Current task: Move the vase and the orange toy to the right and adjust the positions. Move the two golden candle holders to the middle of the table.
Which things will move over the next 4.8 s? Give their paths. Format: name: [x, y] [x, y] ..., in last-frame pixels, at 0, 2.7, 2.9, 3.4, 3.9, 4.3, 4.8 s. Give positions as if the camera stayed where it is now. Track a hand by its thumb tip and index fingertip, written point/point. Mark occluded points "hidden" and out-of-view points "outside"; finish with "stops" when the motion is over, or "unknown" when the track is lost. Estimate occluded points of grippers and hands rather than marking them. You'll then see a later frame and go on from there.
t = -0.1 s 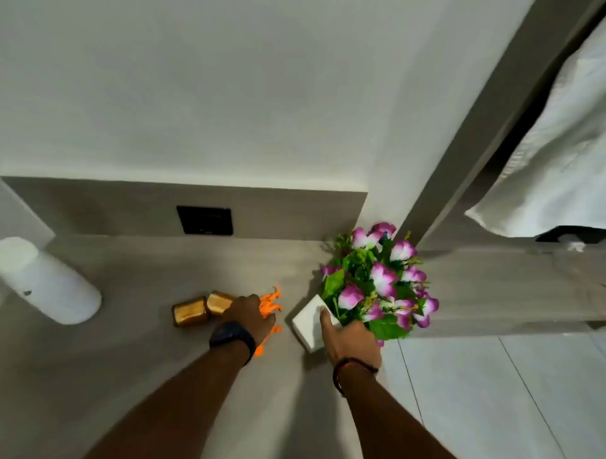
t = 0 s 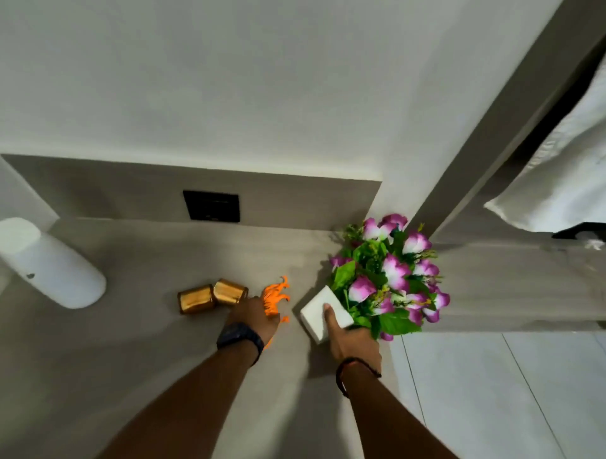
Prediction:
white vase with purple flowers: [376, 284] [355, 238] stops
orange toy tiger: [274, 301] [290, 281] stops
golden candle holder: [195, 300] [195, 300] [198, 299] [205, 298] [190, 279] stops
golden candle holder: [230, 292] [230, 292] [230, 292] [214, 294] [227, 275] [235, 278] [234, 277]
left hand: [279, 311]/[268, 318] [280, 264]/[258, 258] [239, 278]/[222, 265] [203, 310]/[197, 288] [200, 286]/[188, 272] [201, 289]/[185, 271] [105, 303]/[54, 312]
right hand: [327, 304]/[347, 332] [311, 282]/[350, 284] [287, 289]/[321, 304] [221, 302]/[232, 281] [220, 285]/[237, 274] [223, 291]/[242, 270] [179, 301]/[202, 280]

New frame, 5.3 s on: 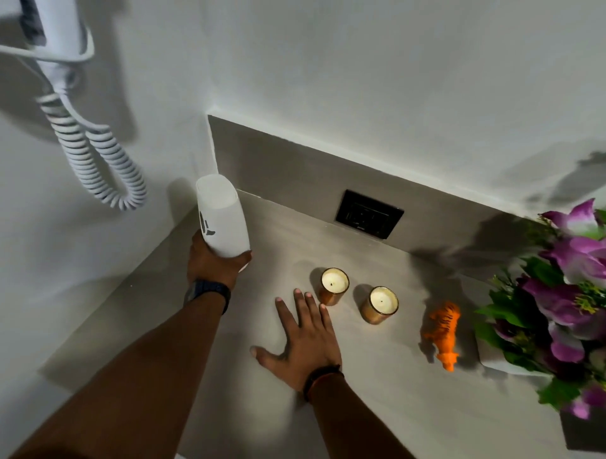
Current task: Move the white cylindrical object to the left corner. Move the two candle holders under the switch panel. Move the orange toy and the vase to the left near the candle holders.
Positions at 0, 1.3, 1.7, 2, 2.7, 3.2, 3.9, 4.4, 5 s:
white vase with purple flowers: [559, 312] [559, 312] [559, 312] [559, 312] [559, 312] [559, 312] [559, 312] [559, 312] [559, 288]
orange toy tiger: [445, 334] [445, 334] [445, 334] [445, 334] [445, 334] [445, 334] [445, 334] [449, 328] [444, 297]
golden candle holder: [332, 286] [332, 286] [332, 286] [332, 286] [330, 255] [325, 221] stops
golden candle holder: [380, 305] [380, 305] [380, 305] [380, 305] [381, 280] [388, 246] stops
white cylindrical air freshener: [223, 220] [222, 165] stops
left hand: [254, 253]/[212, 229] [252, 205]/[201, 179] [327, 300]/[298, 263] [344, 316]/[320, 275] [340, 268]/[324, 251] [333, 233]/[320, 220] [360, 290]/[332, 268] [479, 338]/[429, 311] [456, 306]/[437, 302]
right hand: [254, 346]/[280, 293] [251, 317]/[269, 275] [321, 341]/[339, 329] [353, 333]/[393, 328] [364, 281]/[391, 279] [372, 246]/[396, 247] [360, 307]/[384, 295] [499, 389]/[546, 402] [482, 339]/[514, 340]

